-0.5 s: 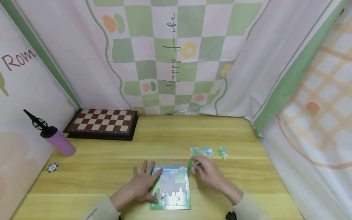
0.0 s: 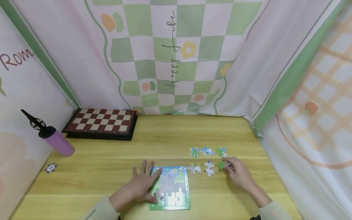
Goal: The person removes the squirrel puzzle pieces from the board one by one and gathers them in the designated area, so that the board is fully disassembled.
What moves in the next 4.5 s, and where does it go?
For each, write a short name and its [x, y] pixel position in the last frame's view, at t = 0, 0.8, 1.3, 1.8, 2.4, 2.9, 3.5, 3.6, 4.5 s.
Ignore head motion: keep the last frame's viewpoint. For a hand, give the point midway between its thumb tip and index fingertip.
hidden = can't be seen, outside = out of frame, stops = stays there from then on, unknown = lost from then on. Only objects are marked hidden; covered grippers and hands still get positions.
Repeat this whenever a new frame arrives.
gray and green corner puzzle piece: [181, 199] [181, 199] [181, 199] [181, 199] [181, 199] [178, 199] [178, 199] [178, 199] [200, 187]
left hand: [168, 185] [169, 185] [170, 199] stops
right hand: [230, 164] [229, 163] [199, 182] [184, 196] [184, 196] [184, 198] [185, 201] [185, 202] [203, 186]

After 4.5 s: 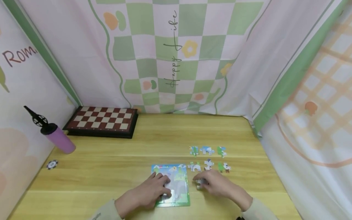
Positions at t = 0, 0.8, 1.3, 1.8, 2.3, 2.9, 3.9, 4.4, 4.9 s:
left hand: [173, 197] [173, 197] [173, 197] [171, 196] [171, 194] [170, 184] stops
right hand: [203, 184] [202, 187] [202, 187] [202, 188] [185, 182] [172, 198] [172, 193] [175, 195] [176, 195]

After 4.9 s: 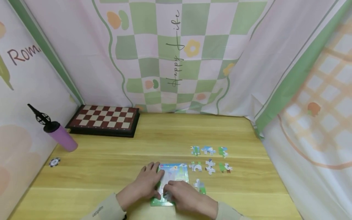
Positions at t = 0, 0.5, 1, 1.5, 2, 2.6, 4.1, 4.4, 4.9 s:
mostly gray puzzle piece: [168, 196] [188, 171] [213, 177] [216, 187] [215, 187] [214, 188] [217, 189] stops
right hand: [177, 195] [194, 170] [219, 176] [220, 187] [220, 187] [220, 187] [167, 200] [167, 200] [164, 193]

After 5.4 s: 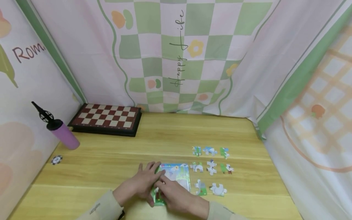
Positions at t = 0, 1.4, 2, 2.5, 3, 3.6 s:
green and brown corner puzzle piece: [158, 195] [181, 183] [227, 179] [239, 194] [239, 194] [238, 191]
right hand: [164, 192] [187, 181] [230, 176] [241, 191] [239, 190] [239, 187]

